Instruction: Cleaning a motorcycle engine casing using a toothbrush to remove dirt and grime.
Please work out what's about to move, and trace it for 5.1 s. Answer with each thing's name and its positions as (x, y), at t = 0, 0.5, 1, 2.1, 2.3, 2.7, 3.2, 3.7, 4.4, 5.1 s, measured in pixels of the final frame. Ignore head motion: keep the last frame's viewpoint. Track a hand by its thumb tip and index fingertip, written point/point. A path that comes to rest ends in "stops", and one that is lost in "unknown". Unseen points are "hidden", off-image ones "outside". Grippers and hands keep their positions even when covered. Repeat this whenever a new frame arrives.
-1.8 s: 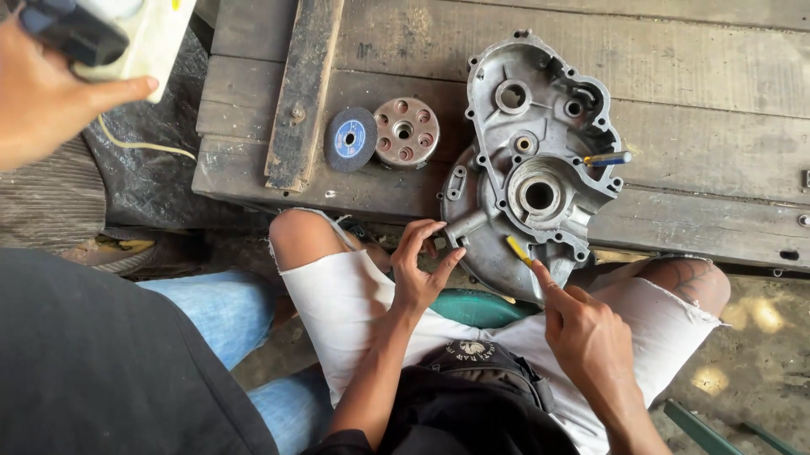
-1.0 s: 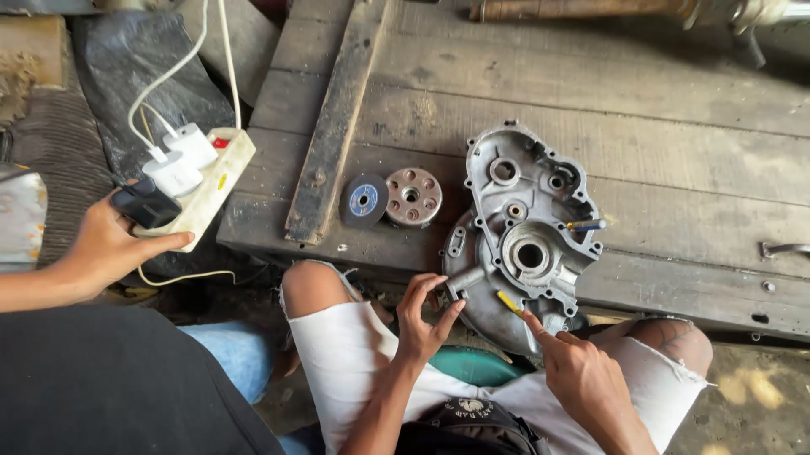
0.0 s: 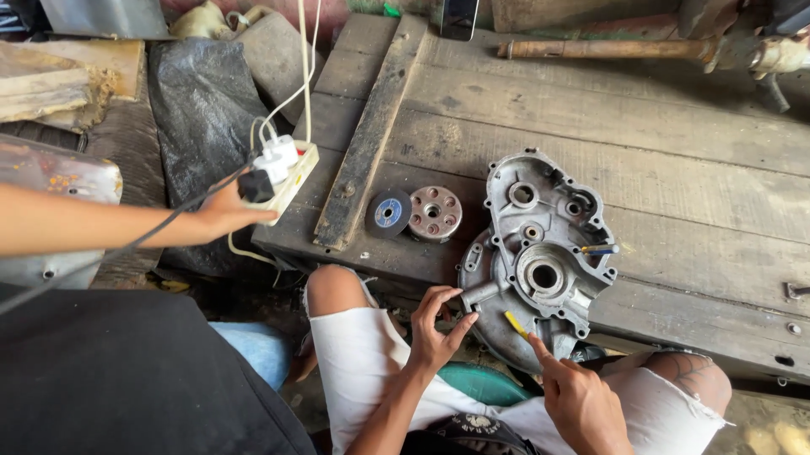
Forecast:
cream power strip with plugs: (285, 181) (285, 181) (285, 181) (211, 276) (227, 262) (262, 237) (290, 216) (294, 215) stops
left hand: (473, 314)/(462, 294) (472, 313)/(460, 293) (471, 313)/(460, 293) (207, 296)/(196, 286) (225, 278)/(206, 275) (262, 249)/(242, 247) (278, 250)/(273, 216) (259, 219)/(242, 198) (300, 237)/(287, 242) (301, 252)/(256, 256)

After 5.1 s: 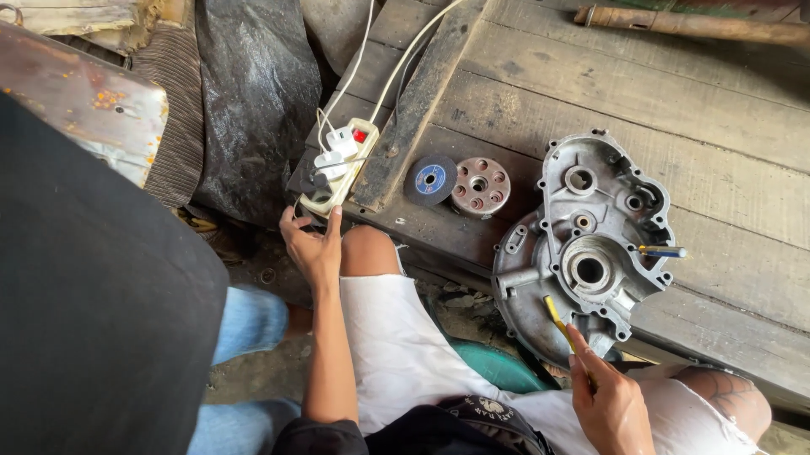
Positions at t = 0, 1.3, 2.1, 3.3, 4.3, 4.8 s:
left hand: (337, 209)/(291, 206) (340, 199)/(308, 189) (358, 231)/(335, 216) (502, 292)/(492, 270) (499, 293)/(491, 272) (502, 287)/(495, 268)
right hand: (578, 366)/(569, 327) (580, 365)/(572, 326) (580, 375)/(571, 333) (565, 374)/(560, 332) (562, 377)/(558, 335) (572, 380)/(561, 334)

